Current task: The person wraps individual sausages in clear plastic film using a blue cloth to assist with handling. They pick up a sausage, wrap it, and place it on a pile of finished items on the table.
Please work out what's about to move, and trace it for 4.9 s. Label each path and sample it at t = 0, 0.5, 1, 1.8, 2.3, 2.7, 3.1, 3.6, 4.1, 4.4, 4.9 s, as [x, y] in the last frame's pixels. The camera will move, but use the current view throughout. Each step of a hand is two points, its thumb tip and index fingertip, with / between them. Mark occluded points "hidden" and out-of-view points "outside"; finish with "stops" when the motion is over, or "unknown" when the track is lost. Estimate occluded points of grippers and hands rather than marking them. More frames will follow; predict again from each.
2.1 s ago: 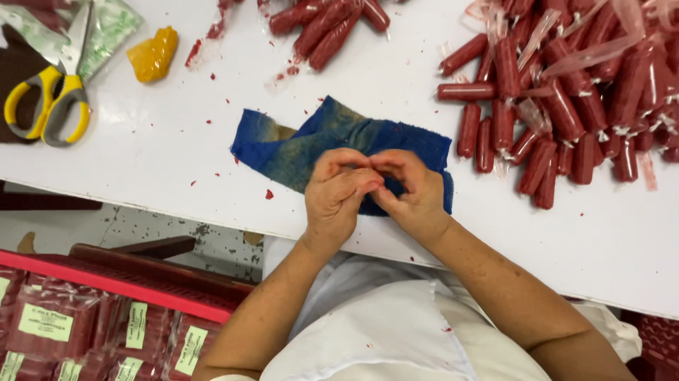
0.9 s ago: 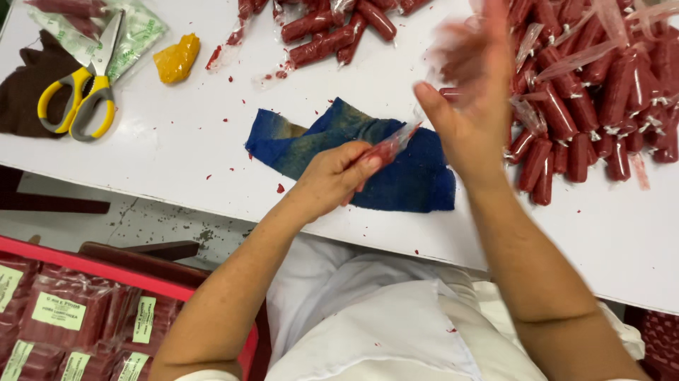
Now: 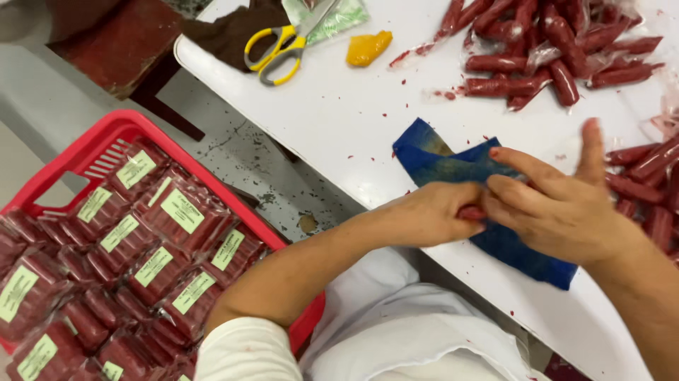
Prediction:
red sausage in clear film: [469, 213] [415, 122] [353, 65] [507, 222] [541, 302] [548, 199] [553, 232] [553, 223] [568, 229] outside outside
red sausage in clear film: [496, 88] [496, 88] [496, 88] [496, 88] [496, 88] [496, 88] [496, 88] [496, 88] [496, 88] [486, 89] [498, 153]
left hand: [475, 229]/[490, 208] [435, 148]/[450, 128] [372, 94]/[380, 94] [404, 182]/[432, 181] [473, 279]/[467, 272] [526, 233]/[523, 249] [538, 267]/[524, 227] [531, 215]/[530, 195] [498, 111]/[502, 113] [478, 102]/[478, 79] [509, 156]/[490, 130]
right hand: [501, 195]/[491, 189] [459, 110]/[464, 89] outside [485, 225]/[477, 222] [530, 310]/[523, 312] [544, 229]/[542, 228] [537, 242]/[525, 243] [518, 217]/[546, 206] [580, 212]/[583, 202] [646, 227]/outside [547, 191]/[536, 138]

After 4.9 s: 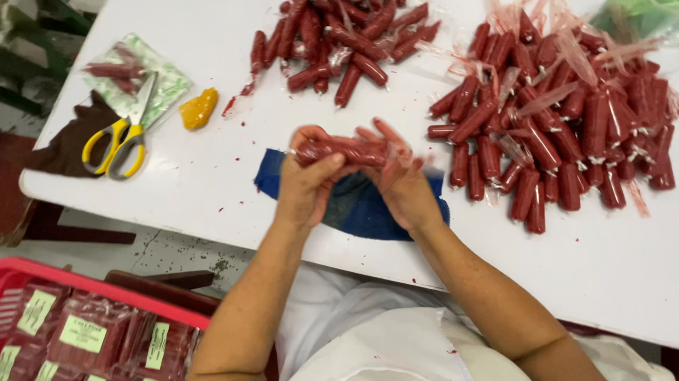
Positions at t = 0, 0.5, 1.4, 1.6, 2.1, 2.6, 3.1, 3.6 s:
red sausage in clear film: [342, 153] [379, 177] [388, 188] [401, 184] [381, 205] [362, 221] [379, 217] [356, 227]
left hand: [343, 154]/[326, 138] [357, 162]/[355, 158] [373, 165]/[373, 149] [415, 197]/[405, 154] [390, 211]/[388, 208] [361, 176]/[381, 215] [386, 221]/[387, 200] [369, 258]/[375, 213]
right hand: [389, 169]/[376, 127] [437, 138]/[413, 147] [436, 132]/[421, 155] [442, 134]/[426, 158] [412, 201]/[387, 167] [412, 196]/[406, 210] [391, 194]/[401, 209] [391, 203]/[394, 210]

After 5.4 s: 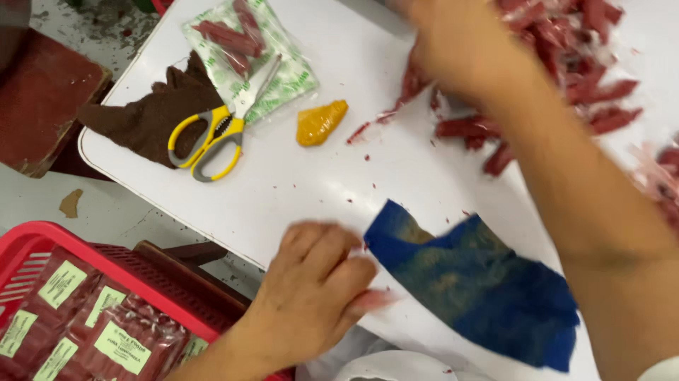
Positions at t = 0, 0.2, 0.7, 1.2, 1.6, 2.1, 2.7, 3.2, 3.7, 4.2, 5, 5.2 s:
red sausage in clear film: [345, 296] [417, 249] [521, 365] [474, 370] [465, 379] [509, 349] [518, 322] [517, 344] [650, 254] stops
red sausage in clear film: [501, 157] [501, 157] [501, 157] [501, 157] [501, 157] [501, 157] [501, 157] [501, 157] [494, 179] [517, 342] [470, 333] [463, 317]
left hand: [382, 303]/[364, 272] [449, 255]/[442, 222] outside/[435, 372] outside [485, 355]/[484, 368] [498, 345]/[491, 369] [512, 366]/[483, 313] [545, 268]/[529, 267] [489, 181]/[482, 170] [505, 339]/[499, 328] [480, 375]/[497, 278] [476, 311]/[476, 282]
right hand: [433, 90]/[387, 43] [433, 267]/[424, 262] [507, 340]/[505, 351] outside [515, 370]/[510, 364] [562, 369]/[524, 371] [509, 337]/[513, 325] [509, 309]/[499, 308] [563, 288]/[550, 262] [572, 344]/[612, 312] [525, 320]/[480, 306] [518, 267]/[524, 267]

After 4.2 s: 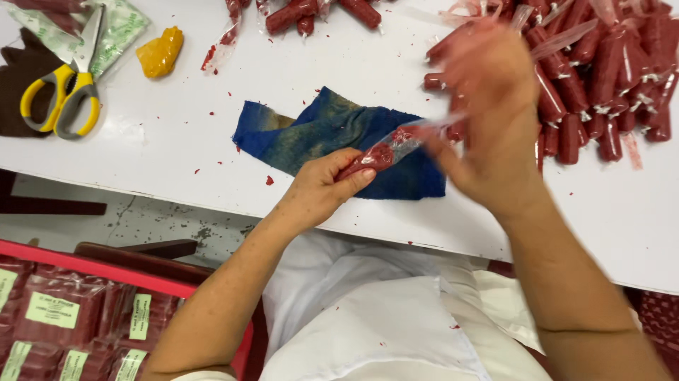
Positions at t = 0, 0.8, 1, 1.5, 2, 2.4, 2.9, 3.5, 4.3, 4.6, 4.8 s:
red sausage in clear film: [366, 163] [324, 166] [295, 143] [212, 63] [342, 208] [385, 255] [392, 190] [388, 166] [409, 160] [489, 94] [489, 94]
red sausage in clear film: outside outside outside outside outside outside outside outside outside outside [393, 5]
left hand: [371, 174]/[374, 172] [347, 202]/[340, 119] [314, 142]/[323, 128] [202, 49]/[226, 57] [303, 215]/[330, 210] [369, 224]/[383, 224] [374, 186]/[377, 181] [394, 184]/[368, 173] [391, 76]/[391, 89] outside [377, 22]/[380, 23]
right hand: [402, 143]/[407, 94] [376, 148]/[347, 156] [324, 85]/[336, 88] [237, 53]/[211, 58] [348, 201]/[343, 202] [407, 237]/[408, 233] [403, 184]/[400, 196] [384, 159]/[386, 153] [397, 137]/[394, 136] [516, 61]/[532, 12] [425, 72]/[448, 4]

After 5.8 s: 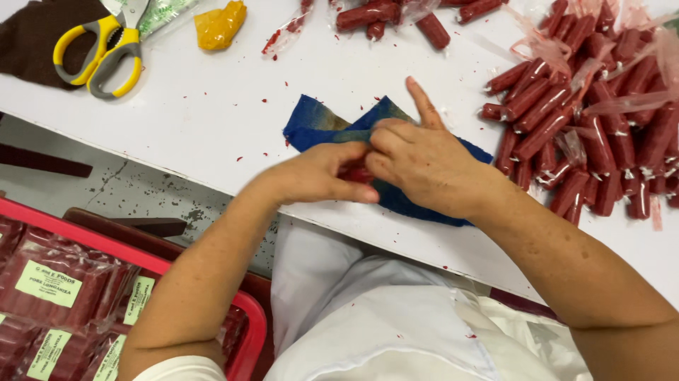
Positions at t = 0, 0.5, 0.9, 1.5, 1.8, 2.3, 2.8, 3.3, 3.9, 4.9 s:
red sausage in clear film: [358, 173] [338, 140] [257, 81] [396, 58] [424, 184] [433, 213] [492, 196] [464, 180] [500, 163] hidden
red sausage in clear film: [367, 15] [367, 15] [367, 15] [367, 15] [367, 15] [367, 15] [367, 15] [367, 15] [367, 15] [402, 135]
left hand: [375, 199]/[383, 171] [368, 158]/[368, 97] [287, 113]/[304, 130] [347, 21]/[352, 46] [290, 171]/[338, 167] [420, 200]/[428, 208] [472, 217]/[453, 173] [452, 156]/[455, 150] [479, 168]/[479, 166] [389, 150]/[399, 149]
right hand: [381, 155]/[390, 167] [369, 135]/[351, 144] unknown

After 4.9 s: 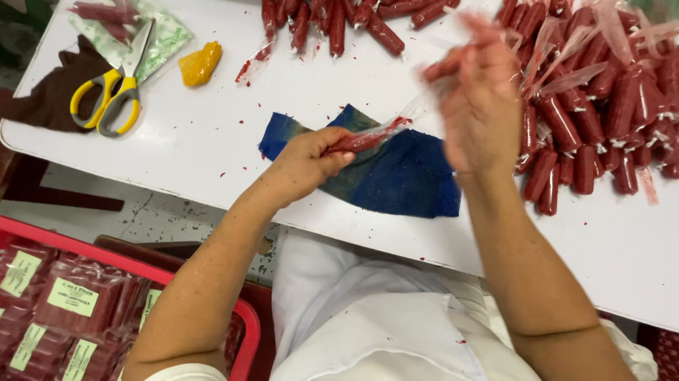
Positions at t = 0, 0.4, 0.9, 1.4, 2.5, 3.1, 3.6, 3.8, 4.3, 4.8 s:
red sausage in clear film: [355, 142] [339, 178] [305, 196] [230, 143] [373, 229] [378, 169] [402, 192] [401, 175] [495, 111] [503, 116]
red sausage in clear film: [385, 36] [385, 36] [385, 36] [385, 36] [385, 36] [385, 36] [385, 36] [385, 36] [398, 47] [388, 153]
left hand: [349, 157]/[358, 155] [358, 187]/[345, 193] [322, 221]/[333, 190] [240, 137]/[252, 138] [362, 259]/[363, 268] [384, 190]/[387, 194] [409, 206]/[385, 186] [396, 175]/[374, 147] [404, 41]/[400, 34] [376, 154]/[387, 115]
right hand: [467, 53]/[466, 19] [371, 155]/[372, 168] [351, 157]/[368, 161] unknown

